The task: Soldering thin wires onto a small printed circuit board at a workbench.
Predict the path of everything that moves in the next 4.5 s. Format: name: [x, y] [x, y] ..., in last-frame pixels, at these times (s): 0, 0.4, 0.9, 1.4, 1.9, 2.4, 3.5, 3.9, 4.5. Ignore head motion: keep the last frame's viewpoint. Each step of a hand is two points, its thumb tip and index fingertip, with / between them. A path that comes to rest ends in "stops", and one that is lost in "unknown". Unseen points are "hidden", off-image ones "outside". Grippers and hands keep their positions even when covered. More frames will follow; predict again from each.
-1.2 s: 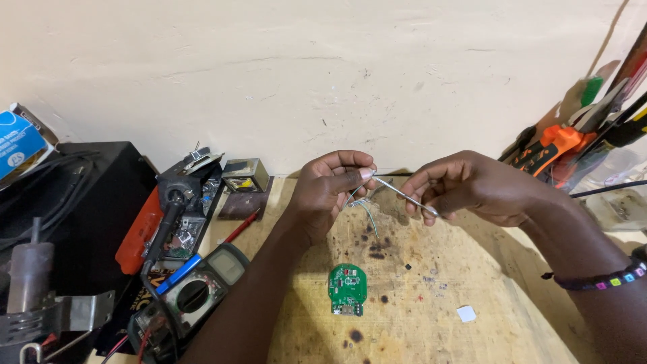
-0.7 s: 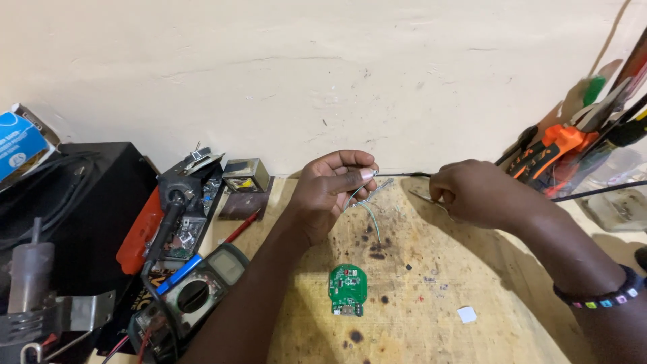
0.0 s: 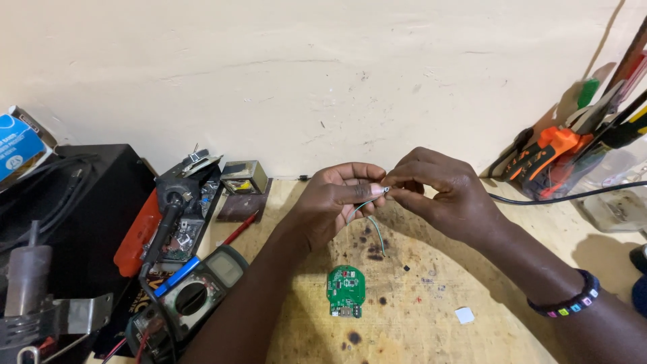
thin green and white wire: [368, 215] [357, 220] [353, 218] [353, 219] [353, 217] [353, 217] [356, 219] [369, 215] [367, 216]
tiny silver electronic component: [386, 189] [388, 199] [391, 228] stops
left hand: [379, 188]/[380, 175] [369, 179]/[368, 166] [366, 177]/[365, 165] [368, 179]/[366, 167] [369, 180]/[367, 168] [369, 179]/[368, 167] [382, 188]/[374, 176] [381, 188]/[381, 188] [373, 195]/[379, 191]
right hand: [389, 192]/[383, 181] [392, 205]/[388, 200] [397, 235]/[395, 225] [397, 228]/[375, 225] [395, 236]/[393, 231] [394, 231]/[378, 231] [387, 198]/[385, 193] [396, 189]/[393, 185] [394, 193]/[390, 182]

